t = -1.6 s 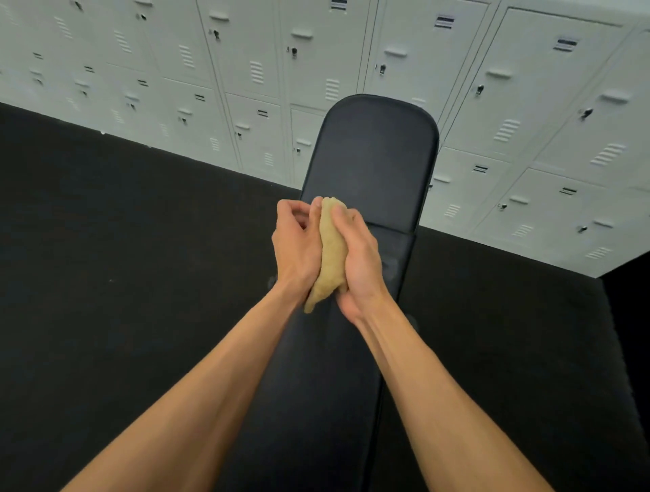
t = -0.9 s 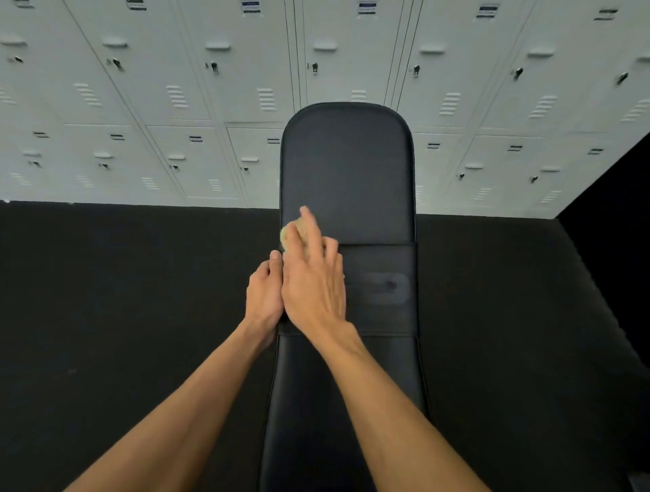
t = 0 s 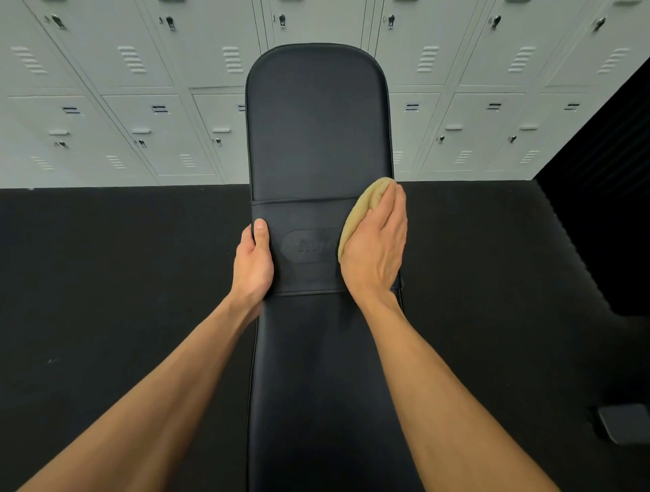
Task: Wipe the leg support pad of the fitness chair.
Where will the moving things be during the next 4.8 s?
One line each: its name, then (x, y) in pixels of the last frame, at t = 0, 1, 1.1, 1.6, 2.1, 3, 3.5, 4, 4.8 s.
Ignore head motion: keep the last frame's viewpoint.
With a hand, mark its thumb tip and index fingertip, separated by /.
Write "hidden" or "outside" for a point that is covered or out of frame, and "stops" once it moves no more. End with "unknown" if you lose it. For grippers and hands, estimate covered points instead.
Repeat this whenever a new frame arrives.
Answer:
yellow cleaning cloth: (362, 213) (376, 276) (380, 282) (393, 325) (386, 300) (412, 437) outside outside outside
left hand: (258, 219)/(269, 227) (269, 252)/(259, 249) (270, 252)/(260, 251) (269, 250)/(258, 256) (366, 290)/(378, 262) (426, 388)/(398, 373) (430, 449)/(412, 425) (430, 450)/(413, 426) outside
right hand: (377, 215)/(401, 188) (404, 272)/(398, 282) (407, 282)/(397, 292) (418, 333)/(404, 337) (415, 304)/(398, 313) (439, 450)/(417, 454) outside outside outside

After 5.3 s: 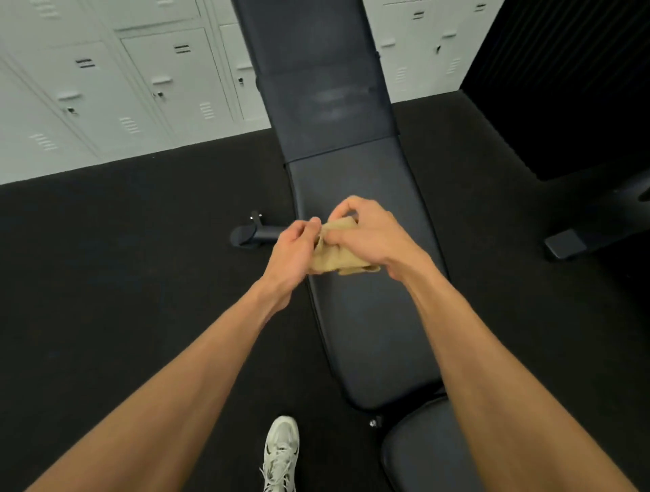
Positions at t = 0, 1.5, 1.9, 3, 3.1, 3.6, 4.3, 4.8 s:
yellow cleaning cloth: (336, 255) (288, 208) (297, 272) (338, 397) (346, 407) (375, 417) (394, 409) (471, 416)
left hand: (317, 217)/(327, 235) (284, 231)/(292, 229) (298, 290)/(301, 288) (333, 403)/(337, 398) (341, 412)/(344, 406) (379, 421)/(371, 427) (387, 422)/(385, 416) (447, 418)/(444, 412)
right hand: (324, 239)/(331, 227) (290, 233)/(297, 226) (317, 283)/(303, 278) (354, 409)/(333, 399) (358, 423)/(346, 419) (387, 422)/(388, 420) (413, 404)/(401, 403) (481, 404)/(480, 402)

